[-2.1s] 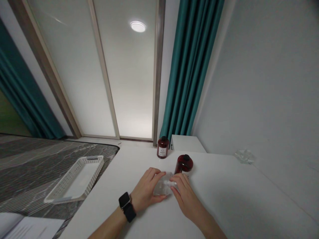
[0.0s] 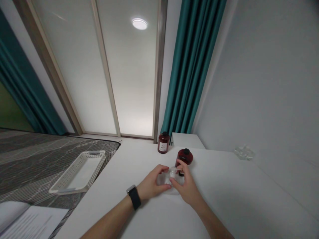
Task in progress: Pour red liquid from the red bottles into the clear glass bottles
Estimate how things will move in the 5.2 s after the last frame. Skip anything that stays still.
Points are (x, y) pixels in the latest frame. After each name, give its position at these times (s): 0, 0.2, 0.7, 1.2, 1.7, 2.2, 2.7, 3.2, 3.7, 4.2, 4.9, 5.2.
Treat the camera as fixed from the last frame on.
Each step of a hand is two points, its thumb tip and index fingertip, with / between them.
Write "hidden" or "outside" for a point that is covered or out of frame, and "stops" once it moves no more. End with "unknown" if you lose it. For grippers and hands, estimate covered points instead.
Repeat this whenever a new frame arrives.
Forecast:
white pump dispenser top: (173, 173) (173, 173) (173, 173) (174, 173) (174, 173) (174, 172) (174, 172) (181, 170) (183, 168) (186, 168) (187, 168) (192, 166)
right hand: (173, 177)/(176, 161) (174, 178)/(178, 160) (174, 179)/(177, 161) (174, 178)/(178, 160) (175, 179)/(178, 160) (174, 178)/(177, 160) (174, 177)/(177, 161) (181, 173)/(185, 161) (182, 171)/(187, 161) (186, 169)/(192, 160) (188, 168)/(194, 161) (195, 166)/(201, 160)

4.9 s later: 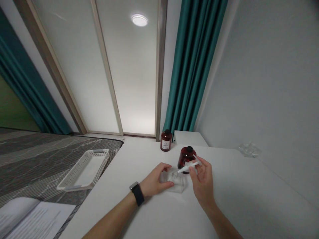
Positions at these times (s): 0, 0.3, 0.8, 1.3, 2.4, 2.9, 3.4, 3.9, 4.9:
white pump dispenser top: (189, 165) (195, 163) (220, 161) (207, 171) (206, 175) (202, 171) stops
red bottle with white label: (187, 159) (187, 159) (187, 159) (187, 159) (187, 159) (187, 159) (180, 155) (153, 160) (153, 162)
black bottle cap: (190, 149) (190, 149) (190, 149) (190, 149) (190, 149) (190, 149) (182, 144) (155, 149) (155, 150)
left hand: (171, 184)/(172, 169) (171, 184)/(172, 169) (170, 182)/(172, 168) (170, 182)/(172, 168) (170, 182)/(172, 168) (170, 182)/(171, 168) (166, 174)/(166, 159) (157, 164)/(154, 150) (157, 165)/(152, 152)
right hand: (191, 166)/(196, 158) (198, 164)/(203, 158) (219, 162)/(227, 163) (207, 172)/(201, 168) (207, 180)/(201, 166) (199, 164)/(197, 155) (179, 155)/(183, 137) (154, 164)/(156, 140) (177, 178)/(180, 154)

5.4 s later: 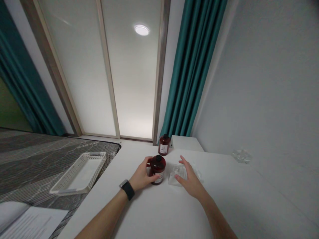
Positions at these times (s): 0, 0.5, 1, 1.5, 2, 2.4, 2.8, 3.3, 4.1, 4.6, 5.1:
red bottle with white label: (157, 170) (157, 170) (156, 178) (157, 182) stops
black bottle cap: (159, 159) (159, 159) (157, 168) (159, 172) (158, 173) (158, 172) (159, 171) stops
left hand: (159, 175)/(156, 160) (155, 160)/(157, 153) (159, 167)/(162, 165) (160, 172)/(164, 169) (157, 170)/(159, 168) (152, 177)/(155, 167) (155, 182)/(154, 169) stops
right hand: (177, 174)/(181, 157) (176, 172)/(173, 161) (161, 183)/(167, 160) (158, 187)/(167, 162) (157, 187)/(166, 163) (169, 176)/(170, 163) (159, 174)/(160, 159) (158, 174)/(162, 159) (164, 172)/(165, 159) (164, 174)/(167, 160) (165, 174)/(168, 161)

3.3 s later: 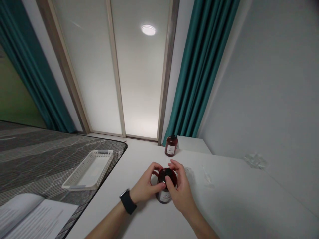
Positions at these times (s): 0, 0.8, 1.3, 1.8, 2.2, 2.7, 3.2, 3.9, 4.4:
black bottle cap: (168, 173) (169, 173) (169, 173) (169, 172) (169, 172) (169, 172) (169, 171) (172, 173) (192, 171)
right hand: (168, 176)/(171, 161) (174, 175)/(175, 160) (174, 177)/(176, 162) (175, 177)/(178, 163) (174, 177)/(178, 162) (171, 178)/(175, 162) (169, 176)/(173, 161) (173, 176)/(171, 171) (191, 172)/(188, 167)

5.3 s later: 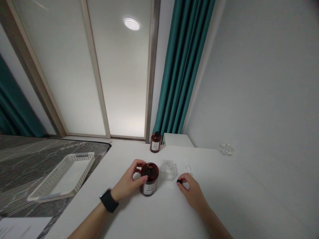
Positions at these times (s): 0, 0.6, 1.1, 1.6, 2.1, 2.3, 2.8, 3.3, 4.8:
clear glass bottle: (168, 170) (168, 170) (168, 170) (168, 170) (168, 170) (168, 170) (168, 170) (169, 169) (142, 169)
red bottle with white label: (149, 179) (149, 179) (149, 180) (149, 183) (151, 184) (153, 186) (166, 187) (177, 190) (161, 168)
left hand: (146, 175)/(146, 166) (146, 176)/(146, 166) (143, 166)/(143, 167) (144, 177)/(143, 174) (146, 181)/(143, 179) (143, 169)/(145, 173) (153, 176)/(155, 167) (169, 177)/(169, 161) (141, 178)/(141, 159)
right hand: (179, 182)/(179, 182) (179, 182)/(178, 178) (165, 183)/(164, 170) (150, 191)/(155, 170) (146, 191)/(156, 169) (148, 192)/(157, 170) (161, 191)/(171, 170) (173, 192)/(182, 173) (166, 168)/(172, 155)

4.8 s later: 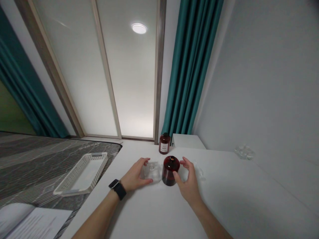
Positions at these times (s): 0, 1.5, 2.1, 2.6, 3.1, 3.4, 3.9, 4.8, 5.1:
clear glass bottle: (152, 172) (153, 170) (152, 172) (148, 166) (146, 165) (146, 166) (145, 167) (145, 169) (146, 169)
red bottle with white label: (170, 171) (171, 169) (169, 168) (170, 163) (167, 162) (165, 163) (165, 164) (165, 167) (165, 167)
left hand: (150, 180)/(151, 160) (152, 175)/(151, 160) (152, 180)/(151, 162) (150, 172)/(149, 155) (149, 170)/(147, 154) (149, 171)/(147, 155) (149, 173)/(147, 154) (149, 177)/(150, 159) (150, 178)/(150, 159)
right hand: (176, 171)/(182, 158) (168, 173)/(178, 155) (165, 172)/(173, 154) (168, 170)/(168, 149) (168, 170)/(164, 149) (163, 172)/(161, 153) (164, 173)/(160, 154) (166, 176)/(161, 157) (166, 176)/(161, 157)

